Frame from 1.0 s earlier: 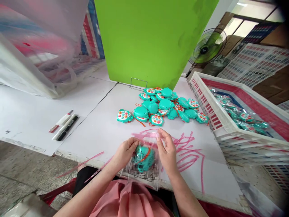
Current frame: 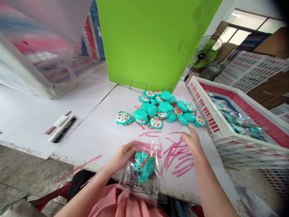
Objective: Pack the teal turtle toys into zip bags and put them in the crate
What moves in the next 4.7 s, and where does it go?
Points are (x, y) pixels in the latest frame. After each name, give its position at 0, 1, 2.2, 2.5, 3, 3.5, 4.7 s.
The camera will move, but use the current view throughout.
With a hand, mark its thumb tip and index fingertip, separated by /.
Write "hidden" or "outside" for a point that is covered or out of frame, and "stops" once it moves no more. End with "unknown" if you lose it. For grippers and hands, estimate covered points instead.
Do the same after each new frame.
teal turtle toy: (155, 123) (155, 123) (168, 128) (172, 136) (164, 149) (149, 157) (146, 166)
clear plastic zip bag: hidden hidden (145, 173) (145, 173) (144, 174) (144, 176) (146, 164)
left hand: (139, 147)/(141, 147) (139, 148)/(135, 157) (146, 152)/(144, 151) (146, 151)/(144, 149) (148, 152)/(150, 147) (151, 154)/(150, 152) (141, 146)/(142, 149)

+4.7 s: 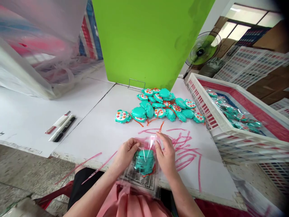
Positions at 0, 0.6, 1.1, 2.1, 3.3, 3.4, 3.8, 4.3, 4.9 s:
teal turtle toy: (144, 162) (147, 166) (147, 163) (147, 161) (147, 158) (147, 158) (149, 157) (148, 161) (155, 152)
clear plastic zip bag: (144, 160) (146, 164) (146, 163) (146, 162) (146, 159) (146, 159) (148, 158) (147, 162) (154, 153)
left hand: (140, 143)/(141, 147) (142, 148)/(147, 148) (141, 145)/(143, 143) (141, 145)/(141, 149) (139, 144)/(142, 141) (140, 144)/(143, 142) (140, 145)/(143, 143) (139, 145)/(137, 153) (142, 148)/(143, 150)
right hand: (157, 142)/(155, 134) (149, 140)/(146, 134) (185, 129)/(192, 124) (210, 154)/(215, 146) (165, 143)/(163, 138) (159, 143)/(157, 137) (162, 143)/(159, 141) (159, 143)/(156, 138) (167, 143)/(170, 148)

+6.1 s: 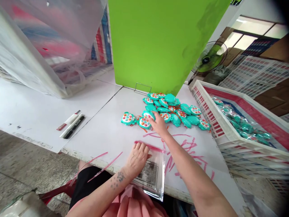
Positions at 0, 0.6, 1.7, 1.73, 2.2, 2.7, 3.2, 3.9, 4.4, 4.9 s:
teal turtle toy: (149, 116) (167, 150) (152, 155) (153, 155) (152, 156) (152, 168) (152, 170) (152, 170) (152, 170) (149, 170)
clear plastic zip bag: (149, 172) (151, 165) (152, 165) (152, 165) (152, 167) (152, 162) (154, 167) (153, 166) (150, 167) (147, 167)
left hand: (150, 156)/(147, 153) (150, 152)/(149, 143) (152, 155)/(151, 154) (152, 155)/(151, 155) (151, 153)/(150, 154) (144, 146)/(141, 137) (148, 150)/(151, 147) (147, 149)/(151, 147) (145, 150)/(148, 153) (144, 148)/(147, 147)
right hand: (149, 118)/(149, 113) (174, 159)/(169, 149) (154, 143)/(149, 138) (157, 141)/(152, 136) (161, 149)/(157, 142) (165, 147)/(162, 139) (152, 148)/(150, 136) (156, 147)/(155, 138) (174, 137)/(177, 135) (146, 147)/(142, 141)

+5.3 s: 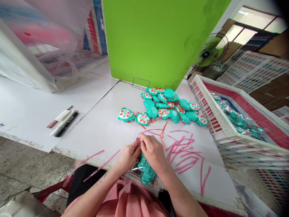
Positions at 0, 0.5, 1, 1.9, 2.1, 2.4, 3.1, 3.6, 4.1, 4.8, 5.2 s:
teal turtle toy: (147, 170) (149, 166) (151, 164) (152, 158) (152, 158) (150, 159) (256, 118) hidden hidden hidden hidden
clear plastic zip bag: (145, 169) (147, 164) (147, 162) (151, 159) (151, 159) (149, 159) (254, 119) hidden hidden hidden hidden
teal turtle toy: (143, 119) (143, 119) (143, 119) (143, 119) (143, 119) (143, 119) (143, 119) (143, 119) (139, 122) (160, 141) (157, 144)
left hand: (142, 146)/(146, 145) (141, 146)/(144, 148) (143, 146)/(145, 146) (141, 144)/(144, 142) (139, 145)/(140, 148) (138, 141)/(139, 148) (142, 148)/(145, 147) (147, 151)/(148, 148) (150, 153)/(149, 153) (150, 152)/(149, 150) (151, 154)/(149, 153)
right hand: (144, 141)/(139, 135) (165, 132)/(170, 130) unknown

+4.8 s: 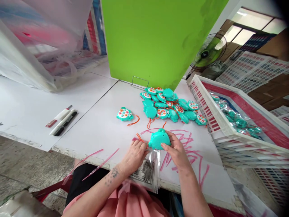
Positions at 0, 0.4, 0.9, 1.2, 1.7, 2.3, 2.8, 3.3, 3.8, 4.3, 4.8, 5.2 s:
teal turtle toy: (159, 140) (156, 142) (149, 155) (148, 155) (148, 166) (150, 166) (150, 171) (153, 170) (152, 173) (152, 167) stops
clear plastic zip bag: (146, 168) (146, 168) (146, 168) (146, 168) (147, 164) (147, 162) (147, 168) (149, 167) (148, 170) (148, 165) stops
left hand: (148, 151)/(148, 149) (150, 152)/(148, 151) (149, 149)/(148, 149) (148, 149)/(149, 150) (146, 146)/(146, 140) (143, 145)/(143, 147) (143, 150)/(147, 145) (144, 151)/(149, 147) (145, 150)/(148, 147) (143, 147)/(144, 148) stops
right hand: (163, 144)/(164, 132) (158, 142)/(159, 132) (157, 140)/(153, 137) (157, 144)/(154, 137) (160, 143)/(155, 135) (159, 144)/(158, 136) (148, 143)/(146, 131) (153, 142)/(152, 131) (149, 147)/(144, 136) (183, 138)/(189, 136) (198, 150)/(205, 146) (157, 146)/(154, 141)

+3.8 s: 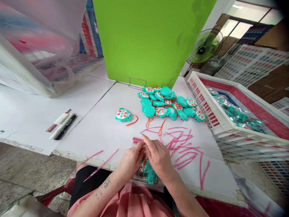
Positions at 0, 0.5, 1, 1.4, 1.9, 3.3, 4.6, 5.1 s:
teal turtle toy: (151, 171) (151, 165) (152, 165) (152, 165) (153, 162) hidden hidden hidden
clear plastic zip bag: (147, 169) (147, 164) (149, 163) (148, 164) (150, 163) hidden hidden hidden
teal turtle toy: (123, 115) (123, 115) (123, 115) (123, 115) (123, 115) (123, 115) (160, 142) (162, 141)
left hand: (144, 150)/(147, 146) (142, 146)/(144, 148) (143, 147)/(145, 147) (142, 146)/(144, 148) (141, 147)/(144, 147) (146, 153)/(145, 151) (148, 156)/(146, 152) (148, 150)/(144, 150)
right hand: (147, 146)/(142, 135) (181, 135)/(187, 133) (196, 146)/(204, 141) (155, 145)/(153, 140) (164, 148)/(162, 145) (162, 130)/(161, 123) (164, 134)/(162, 135) (167, 135)/(165, 131)

